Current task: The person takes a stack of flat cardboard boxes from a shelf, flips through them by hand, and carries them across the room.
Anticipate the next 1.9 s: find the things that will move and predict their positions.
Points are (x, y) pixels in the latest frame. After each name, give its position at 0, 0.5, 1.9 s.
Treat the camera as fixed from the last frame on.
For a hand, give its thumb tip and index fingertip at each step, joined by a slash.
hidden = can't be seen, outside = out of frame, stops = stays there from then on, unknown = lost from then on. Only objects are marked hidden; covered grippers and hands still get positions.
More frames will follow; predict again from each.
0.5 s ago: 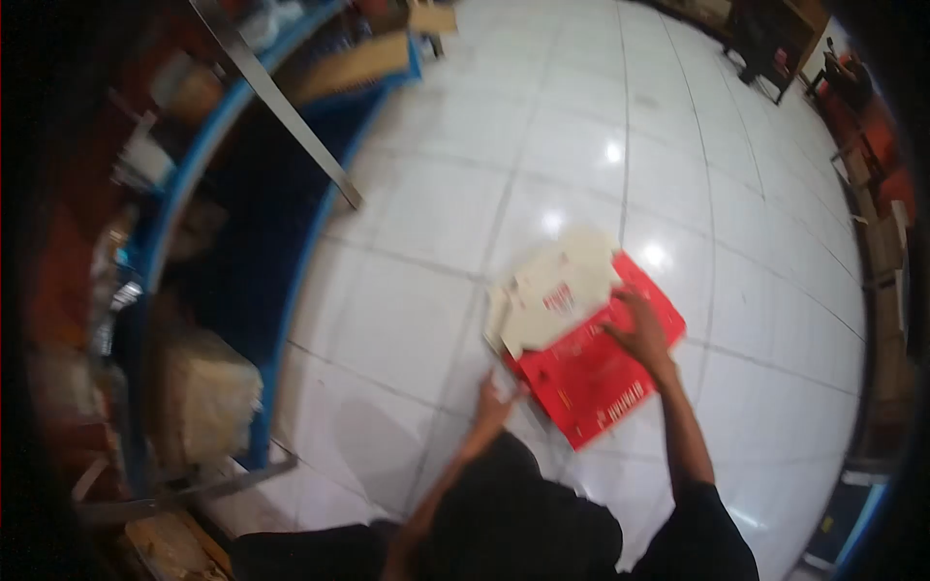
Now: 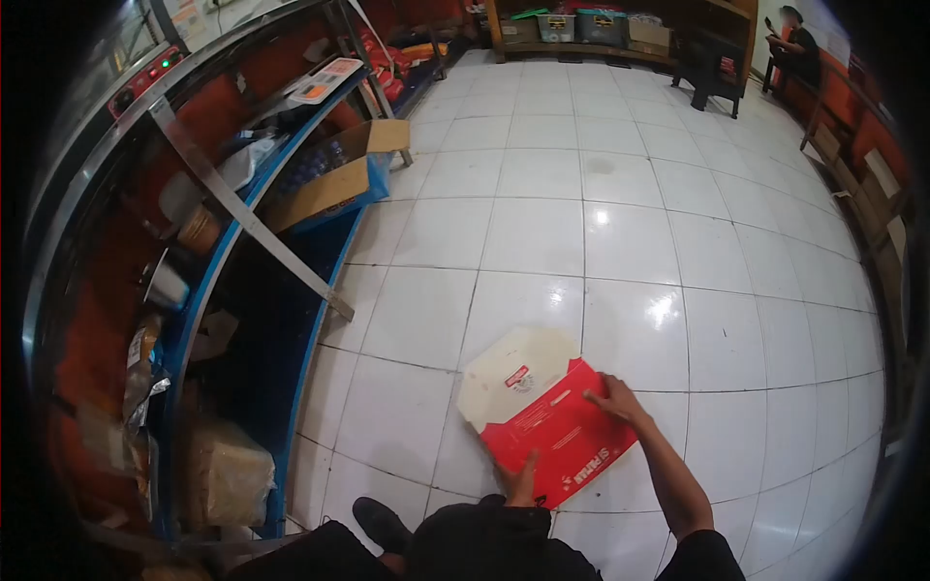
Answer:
left hand: (534, 450)/(502, 446) (515, 448)/(512, 442) (533, 448)/(508, 441)
right hand: (581, 401)/(600, 371) (571, 400)/(603, 380) (611, 423)/(622, 414)

